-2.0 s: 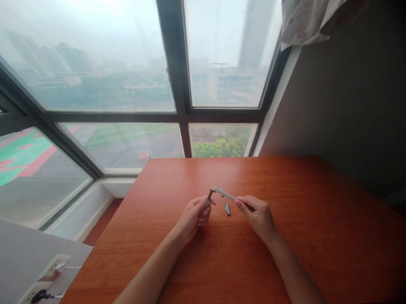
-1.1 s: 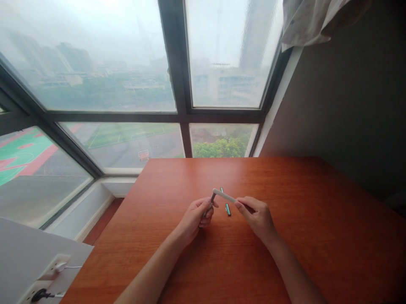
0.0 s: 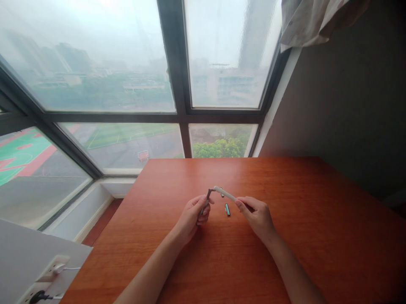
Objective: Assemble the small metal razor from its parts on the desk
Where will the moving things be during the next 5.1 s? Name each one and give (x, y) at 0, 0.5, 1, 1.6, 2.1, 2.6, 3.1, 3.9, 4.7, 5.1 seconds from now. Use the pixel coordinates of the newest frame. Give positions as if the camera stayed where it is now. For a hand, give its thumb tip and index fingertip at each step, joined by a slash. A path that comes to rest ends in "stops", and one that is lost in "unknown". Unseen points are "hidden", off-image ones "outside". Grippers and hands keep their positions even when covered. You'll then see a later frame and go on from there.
left hand: (208, 197)/(213, 205) (207, 196)/(212, 203) (208, 197)/(213, 200) (210, 199)/(215, 197) (212, 203)/(217, 202) (211, 203)/(215, 202) (211, 201)/(216, 200) (209, 198)/(216, 200) stops

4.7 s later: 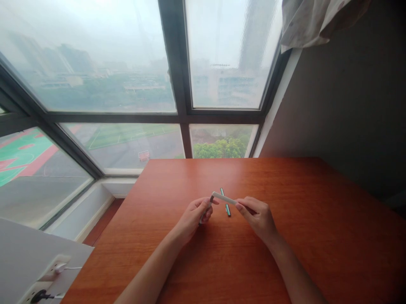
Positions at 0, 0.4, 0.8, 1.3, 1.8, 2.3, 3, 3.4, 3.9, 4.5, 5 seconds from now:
white cleaning brush: (235, 203) (236, 201) (238, 199) (238, 199) (236, 201) (236, 199) (238, 198) (235, 200) (257, 192) (256, 199) (258, 200)
left hand: (210, 198)/(218, 203) (208, 198)/(217, 203) (207, 196)/(215, 202) (208, 197)/(217, 202) (209, 198)/(215, 198) (210, 199)/(216, 197) (212, 201)/(217, 198) (210, 198)/(214, 196) stops
right hand: (238, 205)/(234, 206) (239, 204)/(236, 205) (240, 203)/(237, 204) (241, 202)/(237, 206) (240, 204)/(237, 211) (240, 202)/(238, 211) (240, 201)/(238, 208) (239, 203)/(236, 209) (255, 194)/(254, 194) (257, 199)/(256, 199) (260, 199)/(257, 198)

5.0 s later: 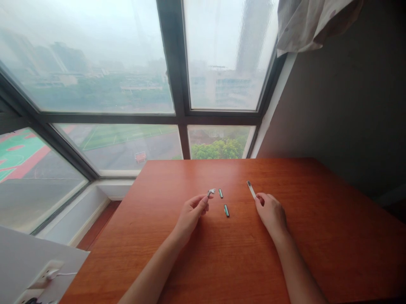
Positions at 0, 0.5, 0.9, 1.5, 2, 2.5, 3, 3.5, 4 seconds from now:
right hand: (258, 199)/(256, 198) (255, 198)/(254, 197) (254, 198)/(253, 197) (254, 199)/(254, 198) (251, 196)/(250, 190) (230, 203)/(225, 198) (227, 210)/(223, 204) (229, 216)/(224, 209) (228, 216)/(228, 214)

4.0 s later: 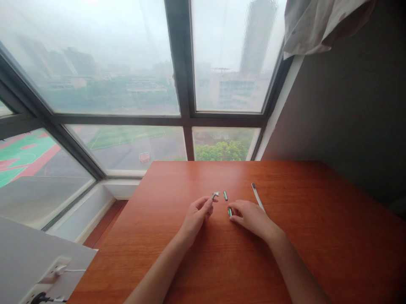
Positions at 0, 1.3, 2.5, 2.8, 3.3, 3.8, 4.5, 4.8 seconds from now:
metal razor handle: (210, 203) (210, 204) (210, 205) (210, 206) (217, 213) stops
razor blade cartridge: (230, 212) (230, 212) (229, 209) (228, 206) (233, 202) (232, 203) stops
left hand: (213, 199)/(218, 201) (213, 199)/(218, 201) (210, 197)/(217, 199) (211, 198)/(219, 202) (220, 206)/(224, 219) stops
right hand: (233, 219)/(232, 216) (233, 218)/(231, 216) (231, 216)/(227, 207) (227, 212)/(225, 203) (236, 206)/(229, 199) (234, 207)/(228, 198) (232, 212)/(227, 200) (232, 214)/(228, 200)

